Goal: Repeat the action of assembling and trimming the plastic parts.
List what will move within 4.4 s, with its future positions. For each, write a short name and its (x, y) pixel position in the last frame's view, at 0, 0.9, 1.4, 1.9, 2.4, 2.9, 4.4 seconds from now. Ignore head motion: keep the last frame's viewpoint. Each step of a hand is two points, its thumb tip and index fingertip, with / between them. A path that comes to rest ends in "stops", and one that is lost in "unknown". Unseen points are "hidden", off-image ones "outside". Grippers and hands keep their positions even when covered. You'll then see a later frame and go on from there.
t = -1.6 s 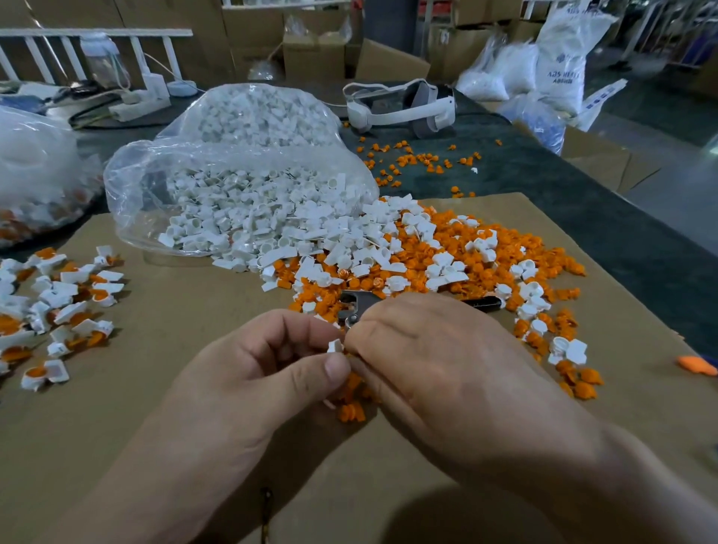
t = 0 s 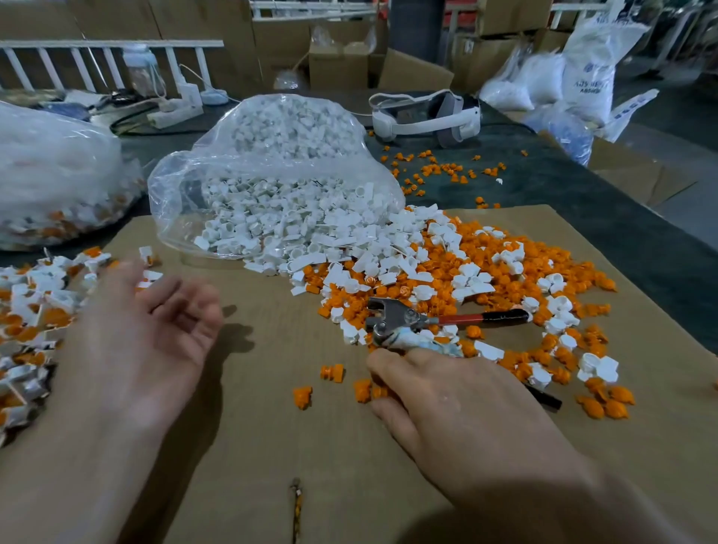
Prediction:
white plastic housing: hidden hidden hidden hidden hidden (328, 337) (373, 345)
left hand: (152, 254)/(191, 269) (376, 362)/(370, 351) (387, 359)/(392, 313) (383, 347)/(383, 327) (343, 334)/(365, 300) (320, 354)/(335, 313) (385, 372)/(371, 348)
right hand: (355, 396)/(349, 352) (365, 358)/(360, 339) (388, 340)/(357, 341) (390, 343)/(360, 344) (370, 371)/(370, 376) (356, 386)/(363, 394) (374, 346)/(381, 366)

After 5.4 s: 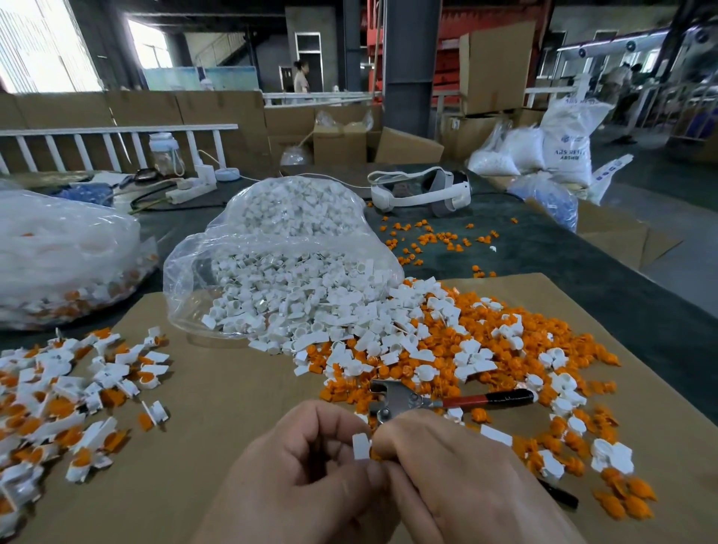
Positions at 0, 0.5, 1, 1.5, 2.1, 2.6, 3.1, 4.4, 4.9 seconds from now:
red-handled cutting pliers: (435, 405) (435, 405) (438, 425) (443, 377) (419, 432) (418, 446) (417, 443) (433, 409) (433, 409)
white plastic housing: (362, 446) (351, 440) (332, 414) (321, 408) (319, 406) (331, 419) (330, 411) (377, 451) (371, 460)
orange plastic insert: (376, 453) (365, 450) (343, 416) (333, 412) (332, 409) (342, 426) (340, 419) (390, 455) (385, 464)
left hand: (408, 469)/(391, 446) (371, 461)/(368, 438) (350, 452)/(342, 420) (340, 441)/(331, 414) (331, 434)/(331, 406) (340, 447)/(337, 423) (352, 448)/(338, 419) (409, 520)/(384, 435) (427, 497)/(395, 538)
right hand: (348, 521)/(361, 482) (359, 447)/(358, 449) (448, 446)/(435, 364) (449, 409)/(452, 389) (431, 461)/(409, 403) (431, 472)/(418, 423) (400, 463)/(437, 441) (371, 454)/(359, 427) (376, 444)/(377, 484)

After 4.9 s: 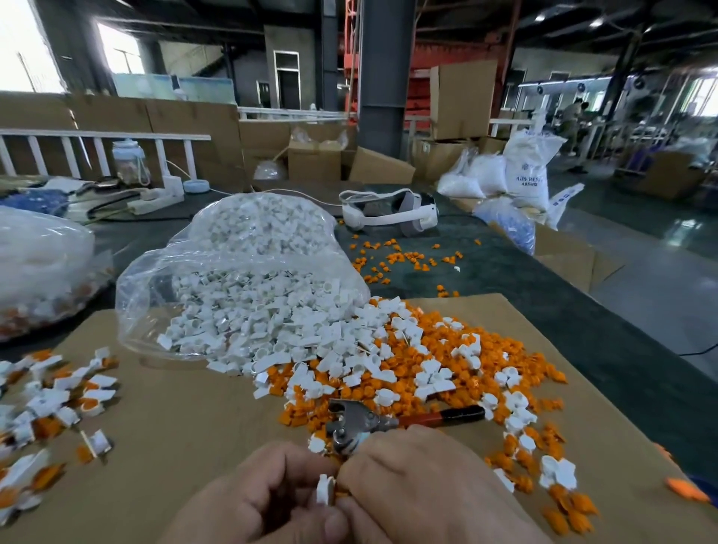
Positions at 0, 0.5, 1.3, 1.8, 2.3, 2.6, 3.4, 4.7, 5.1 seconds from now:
white plastic housing: (325, 489) (326, 469) (326, 481) (260, 432) hidden hidden hidden hidden hidden
white plastic housing: hidden hidden hidden (313, 456) (313, 456) (308, 455) (296, 453) (299, 461) (317, 487)
left hand: (378, 526)/outside (346, 538)/(345, 439) outside/(340, 458) (281, 451)/(269, 464) (144, 369)/(161, 376) (302, 463)/(330, 417) (302, 460)/(301, 432) (318, 498)/(295, 476) (317, 506)/(310, 483)
right hand: (329, 473)/(330, 515) (331, 477)/(328, 492) (339, 480)/(329, 478) (335, 506)/(340, 509) (327, 509)/(313, 480) outside/(298, 497) (352, 511)/(329, 509) (347, 478)/(342, 448) (346, 481)/(349, 445)

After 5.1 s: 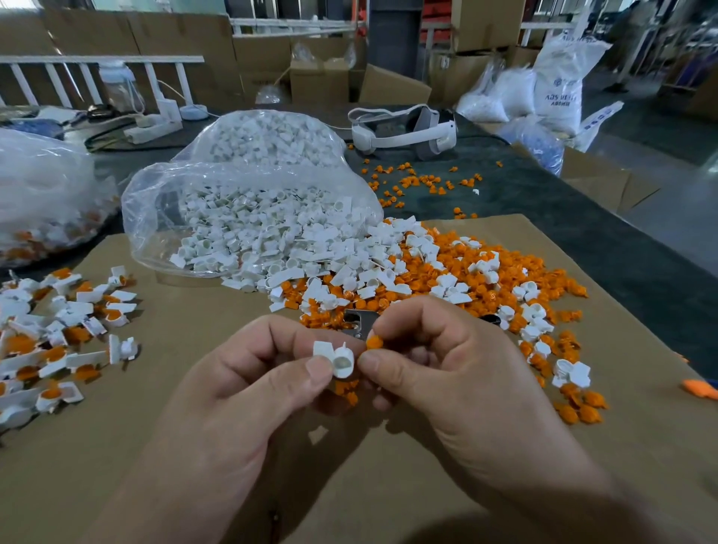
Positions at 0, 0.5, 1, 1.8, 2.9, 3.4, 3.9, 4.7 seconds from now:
white plastic housing: (335, 358) (330, 357) (320, 346) (298, 328) (315, 352) (321, 349) (323, 346) (323, 354)
orange plastic insert: hidden hidden hidden hidden hidden (376, 349) (366, 351) (344, 361)
left hand: (336, 381)/(329, 370) (337, 383)/(328, 370) (328, 385)/(321, 364) (316, 382)/(295, 362) (323, 355)/(323, 352) (329, 372)/(322, 340) (319, 372)/(325, 337) (331, 377)/(331, 338)
right hand: (364, 369)/(366, 338) (370, 370)/(357, 337) (376, 344)/(352, 336) (344, 364)/(338, 328) (349, 382)/(337, 367) (373, 352)/(348, 338) (369, 345)/(345, 339) (350, 365)/(333, 362)

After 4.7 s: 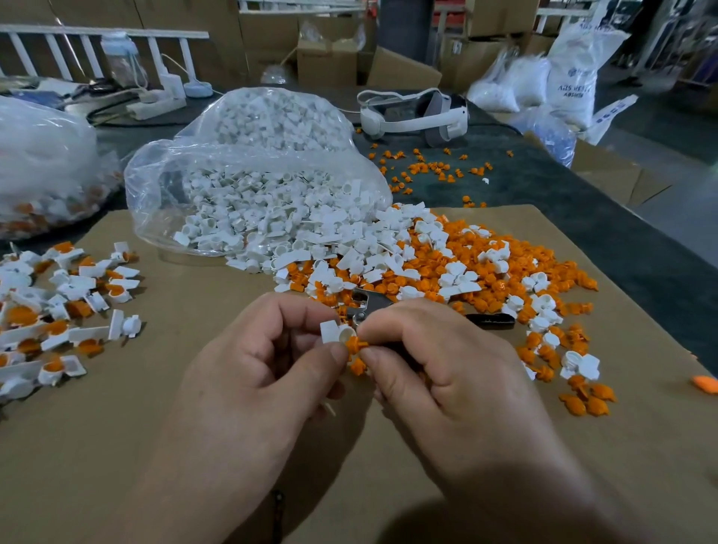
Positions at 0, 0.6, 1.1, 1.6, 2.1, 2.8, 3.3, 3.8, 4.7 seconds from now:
red-handled cutting pliers: (381, 305) (381, 305) (381, 305) (412, 334) (420, 300) (396, 343) (395, 342) (399, 346) (418, 330)
white plastic housing: (338, 333) (343, 350) (337, 343) (327, 334) (313, 318) (300, 305) (301, 307) (310, 316) (317, 332)
orange plastic insert: (356, 343) (355, 357) (351, 347) (337, 339) (323, 322) (313, 308) (313, 314) (323, 324) (329, 340)
left hand: (342, 359)/(342, 320) (348, 379)/(350, 344) (348, 373)/(341, 332) (332, 357)/(334, 333) (334, 349)/(321, 320) (345, 354)/(319, 307) (325, 340)/(311, 307) (310, 349)/(318, 313) (325, 343)/(311, 344)
right hand: (362, 348)/(344, 344) (372, 390)/(355, 374) (378, 351)/(363, 300) (430, 367)/(414, 295) (421, 321)/(428, 293) (418, 373)/(375, 327) (420, 373)/(376, 323) (411, 372)/(382, 341) (400, 360)/(412, 312)

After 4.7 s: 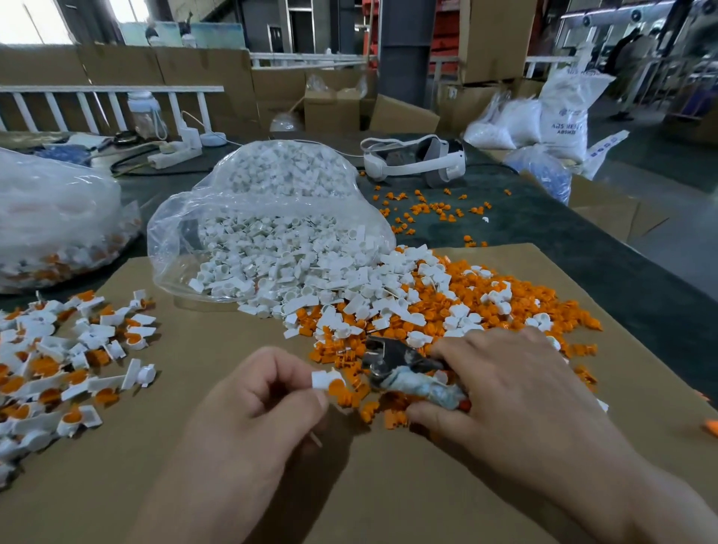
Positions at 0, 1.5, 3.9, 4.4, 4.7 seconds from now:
red-handled cutting pliers: (424, 378) (426, 355) stops
white plastic housing: (326, 381) (363, 396) hidden hidden hidden
orange plastic insert: (338, 389) (374, 400) hidden hidden hidden
left hand: (334, 393)/(320, 393) (397, 465)/(367, 377) unknown
right hand: (407, 411)/(417, 357) (360, 406)/(362, 410) unknown

